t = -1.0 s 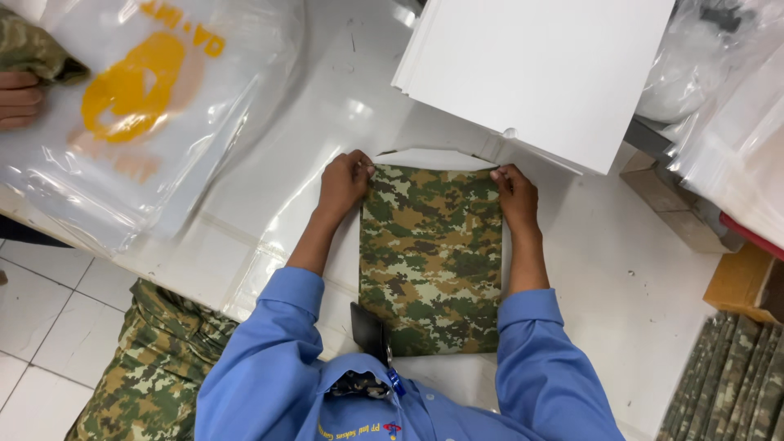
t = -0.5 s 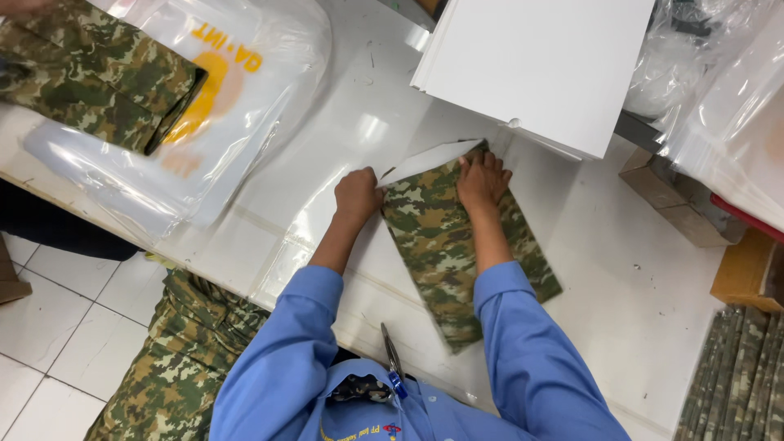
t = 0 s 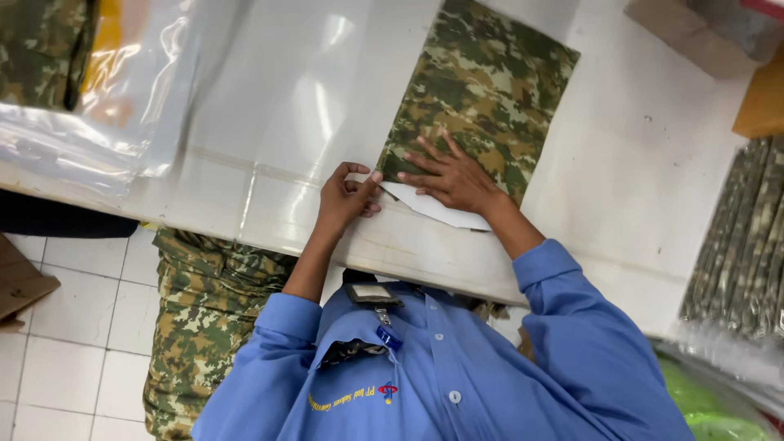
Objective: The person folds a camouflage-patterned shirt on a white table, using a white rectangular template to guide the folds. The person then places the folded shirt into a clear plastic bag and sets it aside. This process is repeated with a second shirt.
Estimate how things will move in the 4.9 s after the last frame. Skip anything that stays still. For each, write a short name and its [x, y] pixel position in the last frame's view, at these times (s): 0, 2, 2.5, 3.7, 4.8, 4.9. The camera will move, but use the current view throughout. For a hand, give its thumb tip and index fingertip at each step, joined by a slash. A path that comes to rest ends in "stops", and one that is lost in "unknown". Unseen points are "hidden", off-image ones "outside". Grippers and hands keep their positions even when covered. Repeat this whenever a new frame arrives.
clear plastic bag with yellow logo: hidden outside [383, 75] [357, 90] [605, 5] [553, 21]
left hand: [381, 183]/[370, 181] [406, 157]/[398, 156] [304, 140]/[294, 132] [387, 138]/[393, 127] [507, 29]/[502, 3] [484, 53]/[498, 10]
right hand: [416, 195]/[399, 178] outside [392, 190]/[399, 180] [423, 139]/[404, 82] [659, 83]/[682, 58] [606, 106]/[627, 82]

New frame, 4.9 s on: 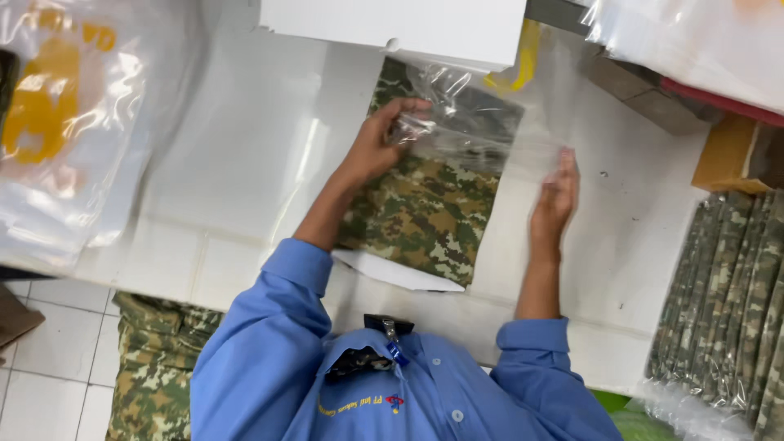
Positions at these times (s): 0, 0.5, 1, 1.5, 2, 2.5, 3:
folded camouflage shirt with white card insert: [426, 181] [426, 181] [393, 225] [384, 234] [393, 242] [383, 231] [384, 236]
clear plastic bag with yellow logo: [490, 104] [526, 96] [426, 99] [410, 98] [401, 106] [380, 102] [378, 120]
left hand: [419, 138]/[428, 101] [401, 83]/[399, 66] [353, 131]/[338, 94] [334, 144]/[326, 140] [353, 143]/[335, 140] [320, 170]/[318, 161] [307, 207]/[311, 200]
right hand: [552, 181]/[572, 157] [533, 125]/[538, 121] [471, 245]/[467, 243] [338, 133]/[339, 128] [338, 137]/[339, 144] [433, 185]/[444, 162] [460, 214]/[447, 204]

